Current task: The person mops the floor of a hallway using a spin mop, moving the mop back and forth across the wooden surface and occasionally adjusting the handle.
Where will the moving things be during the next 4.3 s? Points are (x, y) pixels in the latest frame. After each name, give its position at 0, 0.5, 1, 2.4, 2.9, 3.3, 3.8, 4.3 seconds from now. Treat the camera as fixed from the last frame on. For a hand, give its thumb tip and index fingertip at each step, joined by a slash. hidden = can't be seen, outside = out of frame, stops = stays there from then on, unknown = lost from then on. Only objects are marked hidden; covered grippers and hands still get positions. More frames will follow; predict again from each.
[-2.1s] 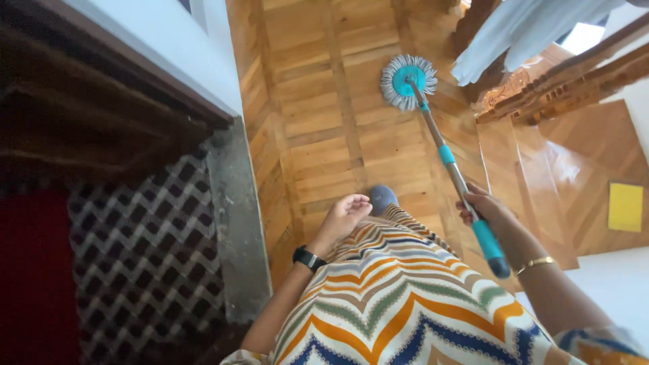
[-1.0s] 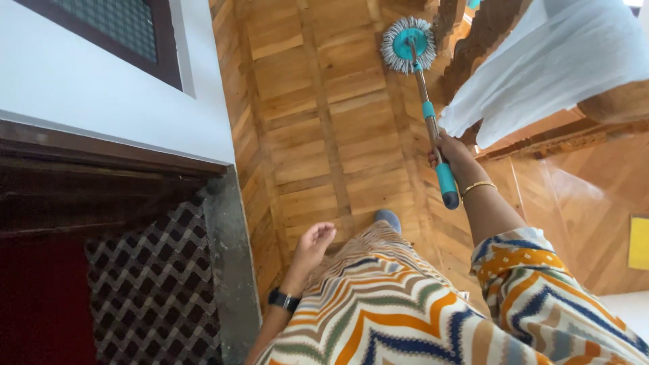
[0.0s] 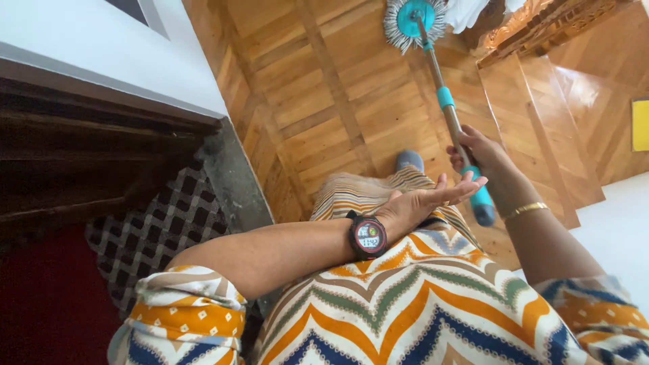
teal spin mop with steel handle: (444, 97) (468, 78) (498, 59) outside outside (510, 131) (543, 205) (534, 173)
left hand: (408, 190)/(443, 171) (490, 187)/(488, 181) (420, 196)/(390, 169) (504, 84)/(496, 75) (509, 119)/(498, 113) (513, 252)/(505, 244) (547, 325)/(559, 300) (640, 326)/(613, 313)
right hand: (460, 135)/(458, 125) (459, 101)/(445, 91) (456, 202)/(411, 170) (484, 3)/(489, 6) (498, 30)/(500, 29) (531, 168)/(532, 172) (555, 242)/(544, 227) (483, 164)/(489, 167)

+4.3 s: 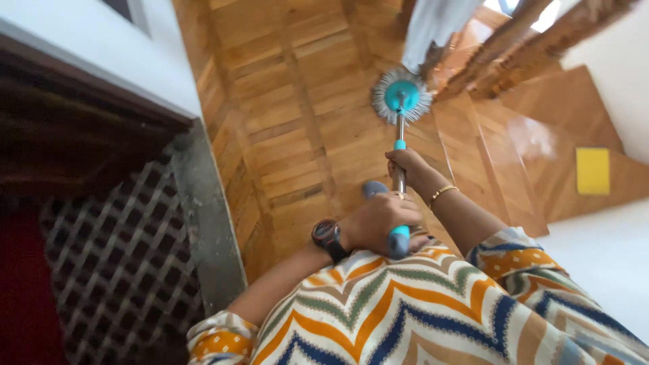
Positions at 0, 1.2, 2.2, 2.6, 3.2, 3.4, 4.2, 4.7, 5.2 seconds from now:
teal spin mop with steel handle: (400, 146) (310, 206) (404, 200) (421, 161) (379, 258) (376, 311) outside (405, 321) (330, 343)
left hand: (422, 241)/(407, 233) (406, 281)/(378, 281) (428, 322)/(413, 312) (447, 259)/(431, 248) (319, 346)/(321, 331) outside outside outside outside
right hand: (387, 153)/(391, 156) (315, 202)/(313, 191) (392, 187)/(394, 188) (400, 165)/(406, 158) (360, 238)/(364, 228) (359, 278)/(362, 271) (411, 329)/(410, 332) (370, 287)/(375, 287) (309, 312)/(323, 300)

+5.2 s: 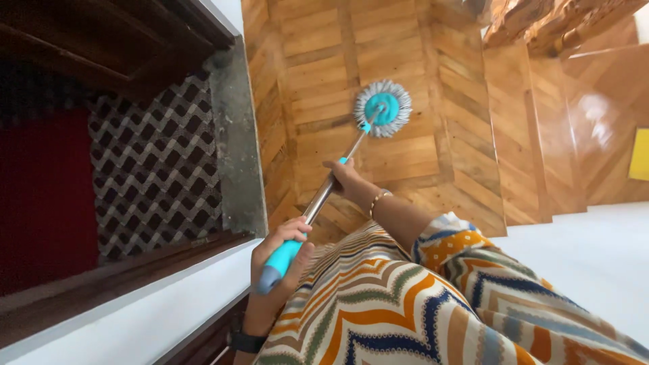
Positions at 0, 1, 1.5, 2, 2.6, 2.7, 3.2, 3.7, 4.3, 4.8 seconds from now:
teal spin mop with steel handle: (344, 161) (370, 331) (338, 329) outside outside outside outside outside outside (259, 316)
left hand: (309, 249)/(303, 242) outside outside outside outside outside outside outside outside outside
right hand: (325, 166)/(340, 163) (360, 287)/(375, 284) (328, 304)/(341, 291) (250, 349)/(263, 336) (365, 312)/(372, 310) (364, 315)/(370, 313) outside outside (285, 327)/(289, 327) (280, 285)/(289, 285)

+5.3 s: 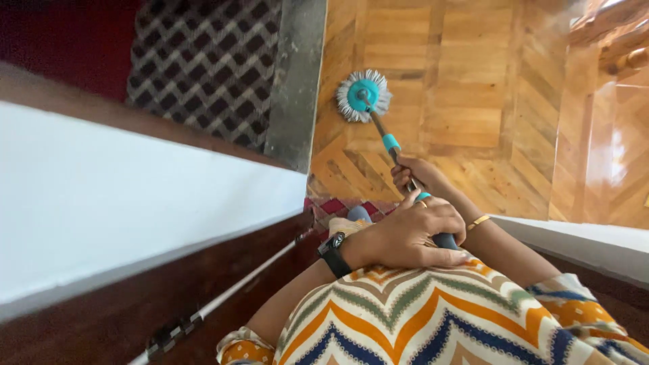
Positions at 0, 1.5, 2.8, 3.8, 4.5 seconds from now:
teal spin mop with steel handle: (390, 143) outside outside outside outside
left hand: (458, 263)/(453, 246) outside outside outside outside
right hand: (399, 155)/(402, 164) outside outside outside outside

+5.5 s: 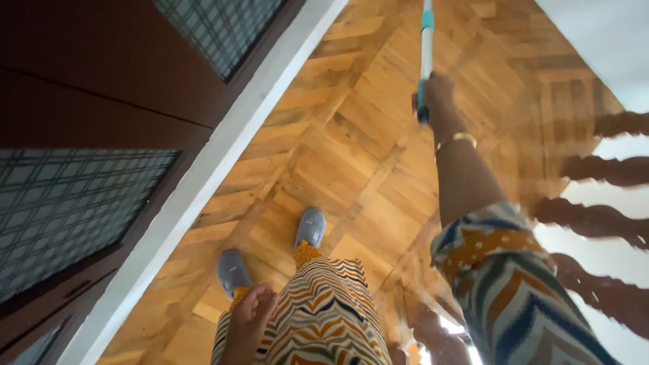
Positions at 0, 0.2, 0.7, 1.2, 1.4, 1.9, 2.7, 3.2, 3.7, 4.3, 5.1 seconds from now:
teal spin mop with steel handle: (427, 20) (424, 99) (390, 297) (456, 184) (491, 114) (522, 149) (452, 326) (550, 211) (587, 211) (487, 351) (614, 232)
left hand: (272, 300)/(272, 290) (282, 296)/(285, 285) outside/(254, 357) (288, 313)/(292, 299) (311, 303)/(315, 296) (337, 298)/(335, 288) outside/(334, 354) (413, 312)/(407, 300) (448, 313)/(436, 302) outside (496, 352)/(478, 337)
right hand: (427, 82)/(421, 82) (427, 173)/(430, 161) outside (453, 244)/(447, 242) (484, 160)/(478, 160) (517, 183)/(512, 179) outside (534, 255)/(527, 251) (575, 236)/(570, 231) outside (591, 272)/(585, 270)

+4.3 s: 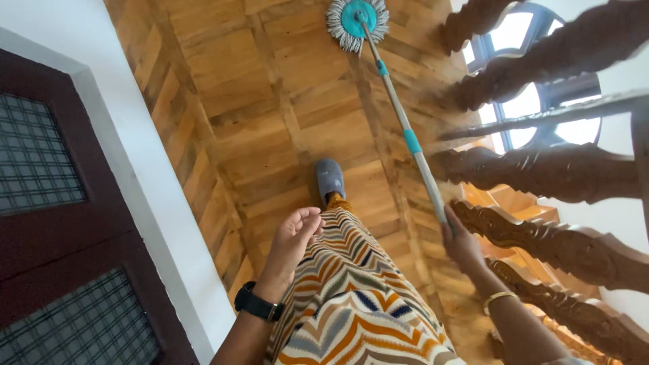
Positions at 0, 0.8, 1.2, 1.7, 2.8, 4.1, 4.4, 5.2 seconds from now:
teal spin mop with steel handle: (412, 141) outside outside (462, 103) (506, 173) (373, 320) (294, 350) (476, 236)
left hand: (315, 217)/(321, 214) (383, 139)/(374, 143) (424, 112)/(406, 111) (418, 212)/(406, 199) (498, 329)/(472, 295) outside outside outside
right hand: (440, 224)/(445, 206) outside (466, 3)/outside (491, 175)/(493, 161) (517, 231)/(510, 214) (350, 289)/(358, 292) (290, 310)/(294, 311) (442, 219)/(439, 219)

